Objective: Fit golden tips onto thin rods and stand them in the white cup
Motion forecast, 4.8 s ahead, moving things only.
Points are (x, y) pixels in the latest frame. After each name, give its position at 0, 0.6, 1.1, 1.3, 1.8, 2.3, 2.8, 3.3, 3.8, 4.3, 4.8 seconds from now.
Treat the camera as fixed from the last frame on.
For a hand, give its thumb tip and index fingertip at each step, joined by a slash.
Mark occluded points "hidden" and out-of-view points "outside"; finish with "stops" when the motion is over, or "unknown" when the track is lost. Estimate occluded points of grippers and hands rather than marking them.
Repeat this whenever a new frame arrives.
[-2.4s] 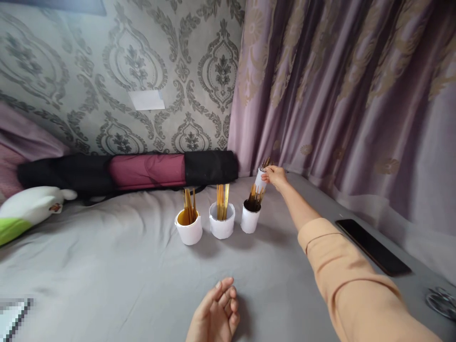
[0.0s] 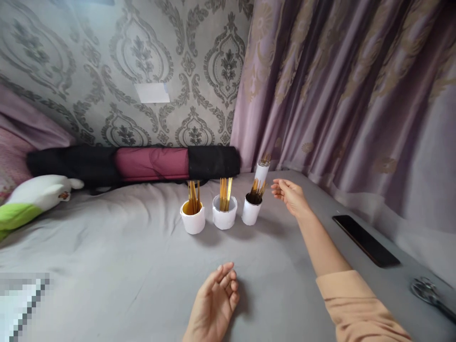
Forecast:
white cup with black interior holding golden rods: (252, 209) (252, 209) (252, 209) (252, 209) (251, 209) (256, 201) (269, 187) stops
right hand: (279, 181)/(274, 182) (272, 192)/(267, 195) (263, 198)/(257, 200) (261, 200)/(255, 203) (261, 199)/(258, 204) (266, 189)/(264, 195) (275, 178)/(274, 182) (272, 174)/(270, 178) stops

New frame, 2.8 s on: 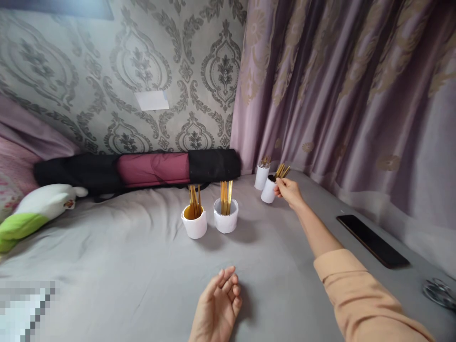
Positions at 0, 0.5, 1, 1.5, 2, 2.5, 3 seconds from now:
right hand: (275, 179)/(275, 184) (273, 175)/(271, 179) (272, 176)/(270, 180) (272, 177)/(270, 180) (272, 177)/(269, 178) (274, 180)/(270, 181) (253, 194)/(250, 196)

